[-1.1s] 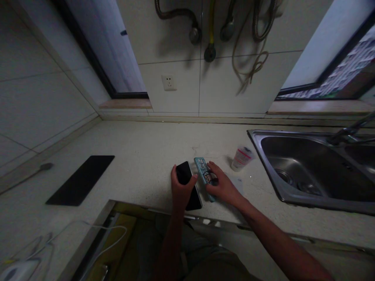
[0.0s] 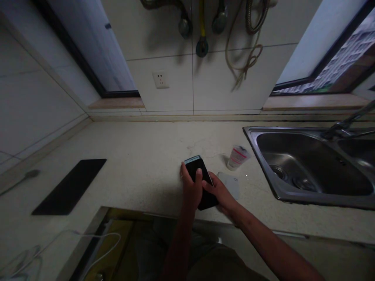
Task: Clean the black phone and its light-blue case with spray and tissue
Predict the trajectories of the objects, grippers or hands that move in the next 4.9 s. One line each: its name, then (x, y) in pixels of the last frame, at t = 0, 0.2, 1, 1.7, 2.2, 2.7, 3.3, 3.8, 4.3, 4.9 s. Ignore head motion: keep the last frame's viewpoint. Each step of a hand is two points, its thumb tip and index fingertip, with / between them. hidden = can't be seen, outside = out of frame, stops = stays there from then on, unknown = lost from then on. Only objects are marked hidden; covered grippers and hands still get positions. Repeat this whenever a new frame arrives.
black phone: (202, 183) (204, 184) (198, 181) (199, 184) (202, 176) (187, 175) (186, 177) (187, 178) (183, 177) (182, 176)
light-blue phone case: (193, 159) (194, 160) (192, 189) (193, 194) (195, 184) hidden hidden hidden hidden hidden
left hand: (199, 169)/(184, 162) (194, 167)/(188, 162) (190, 164)/(187, 164) (194, 161)/(191, 161) (193, 159)/(191, 159) (196, 170)/(174, 159) (194, 175)/(177, 159) (193, 176)/(179, 161) (190, 175)/(172, 156) (190, 174)/(170, 157)
right hand: (201, 182)/(198, 175) (201, 183)/(200, 175) (207, 179)/(206, 186) (211, 185)/(205, 185) (211, 180)/(209, 184) (193, 191)/(190, 187) (220, 191)/(214, 177) (218, 178)/(212, 172) (218, 178)/(213, 174) (218, 178)/(212, 176)

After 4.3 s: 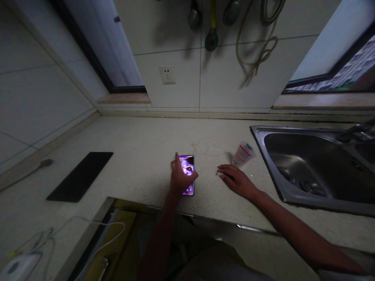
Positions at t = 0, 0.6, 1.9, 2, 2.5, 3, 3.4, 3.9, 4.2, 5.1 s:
black phone: (186, 173) (187, 173) (193, 184) (193, 184) (191, 186) (190, 174) (195, 179) (193, 178) (197, 187) (172, 174)
light-blue phone case: hidden hidden (201, 177) (200, 177) (199, 178) (194, 167) (198, 172) (193, 170) (204, 164) (213, 172)
left hand: (193, 172)/(176, 153) (193, 171)/(173, 153) (188, 162)/(187, 165) (188, 162)/(187, 165) (187, 162)/(189, 162) (210, 175)/(196, 163) (211, 183)/(200, 168) (204, 184)/(204, 178) (198, 196)/(207, 174) (185, 174)/(172, 163)
right hand: (222, 176)/(216, 172) (221, 177)/(216, 174) (208, 195)/(206, 190) (208, 195)/(206, 190) (207, 197)/(205, 192) (212, 184)/(204, 181) (211, 187)/(202, 181) (206, 186)/(200, 173) (218, 173)/(210, 165) (227, 174)/(228, 167)

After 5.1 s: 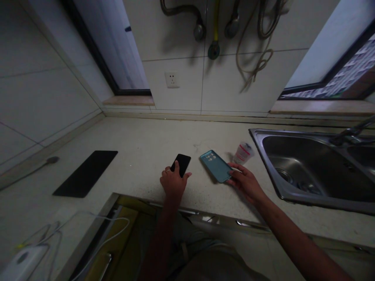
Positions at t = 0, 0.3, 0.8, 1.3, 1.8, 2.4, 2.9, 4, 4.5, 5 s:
translucent cleaner tube with pink label: (243, 154) (243, 154) (243, 154) (243, 154) (243, 154) (240, 150) (230, 158) (230, 161) (235, 159) (233, 159)
left hand: (188, 172)/(175, 162) (189, 172)/(175, 162) (188, 172)/(176, 163) (187, 172)/(177, 165) (186, 172)/(176, 166) (224, 156)/(212, 147) (211, 153)/(212, 153) (207, 155)/(211, 154) (217, 153)/(216, 151) unknown
right hand: (228, 171)/(229, 165) (227, 172)/(228, 166) (224, 175)/(225, 169) (223, 187)/(220, 177) (246, 168)/(244, 165) (244, 151)/(241, 150) (232, 158)/(231, 155) (232, 162)/(233, 157) (238, 158)/(239, 156) (238, 158)/(237, 157)

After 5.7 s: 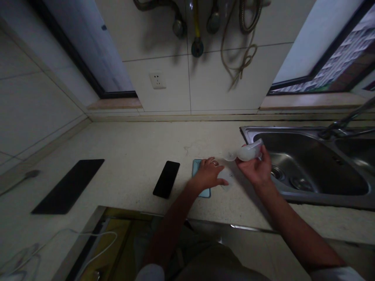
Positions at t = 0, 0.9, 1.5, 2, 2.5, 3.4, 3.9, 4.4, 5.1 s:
white tissue: (224, 178) (210, 162) (209, 170) (208, 173) (206, 174) (205, 169) (205, 165) (204, 164) (208, 165)
translucent cleaner tube with pink label: (248, 151) (256, 149) (233, 161) (232, 166) (233, 158) (232, 160) (248, 148) (250, 151) (252, 155)
left hand: (228, 180)/(224, 169) (214, 170)/(212, 156) (211, 168)/(214, 158) (211, 170)/(214, 159) (208, 169)/(213, 159) (211, 153)/(213, 164) (207, 153)/(213, 157) (203, 158)/(206, 153) (206, 157)/(207, 151)
right hand: (261, 145)/(256, 145) (249, 152)/(248, 144) (227, 165)/(231, 155) (224, 174)/(227, 160) (233, 161)/(232, 153) (226, 160)/(228, 154) (239, 152)/(243, 149) unknown

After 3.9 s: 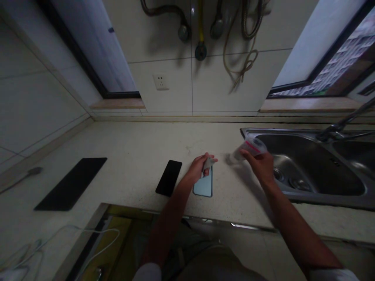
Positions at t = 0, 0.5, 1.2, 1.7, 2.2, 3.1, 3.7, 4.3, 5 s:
light-blue phone case: (203, 182) (203, 182) (203, 182) (203, 182) (203, 182) (203, 179) (201, 176) (204, 180) (200, 173)
white tissue: (209, 162) (207, 161) (210, 162) (209, 166) (210, 166) (216, 165) (214, 168) (203, 163) (202, 181)
translucent cleaner tube with pink label: (249, 148) (250, 151) (252, 155) stops
left hand: (208, 153)/(215, 157) (205, 157)/(208, 153) (208, 156)/(209, 150) (209, 162)/(206, 152) (206, 162)/(200, 154) (199, 164)/(199, 166) (195, 156)/(206, 159) (195, 157)/(209, 156) (187, 156)/(202, 155)

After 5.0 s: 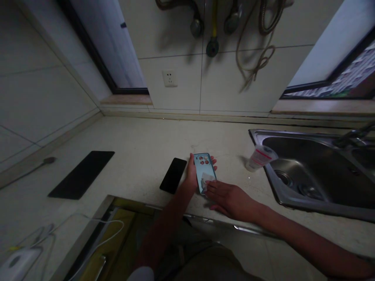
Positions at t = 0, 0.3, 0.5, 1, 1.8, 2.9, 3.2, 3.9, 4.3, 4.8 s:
light-blue phone case: (205, 173) (204, 174) (209, 178) (207, 176) (208, 175) (210, 182) (207, 173) (204, 179) (212, 178) (209, 179)
white tissue: (207, 181) (213, 172) (212, 160) (202, 159) (210, 190) (206, 174) (205, 195) (225, 180) (217, 176) (205, 177)
left hand: (192, 154)/(208, 154) (193, 155)/(210, 157) (198, 157)/(211, 157) (197, 154)/(210, 153) (195, 156)/(210, 156) (202, 157)/(215, 160) (196, 156)/(211, 157) (206, 157)/(207, 164) (205, 160)/(206, 160) (201, 156)/(210, 158)
right hand: (211, 208)/(205, 193) (211, 202)/(209, 182) (205, 186)/(205, 167) (195, 182)/(193, 163) (213, 199)/(206, 196) (209, 172)/(202, 171) (204, 192)/(200, 195) (227, 169)/(226, 170) (216, 164)/(214, 164) (204, 185)/(202, 169)

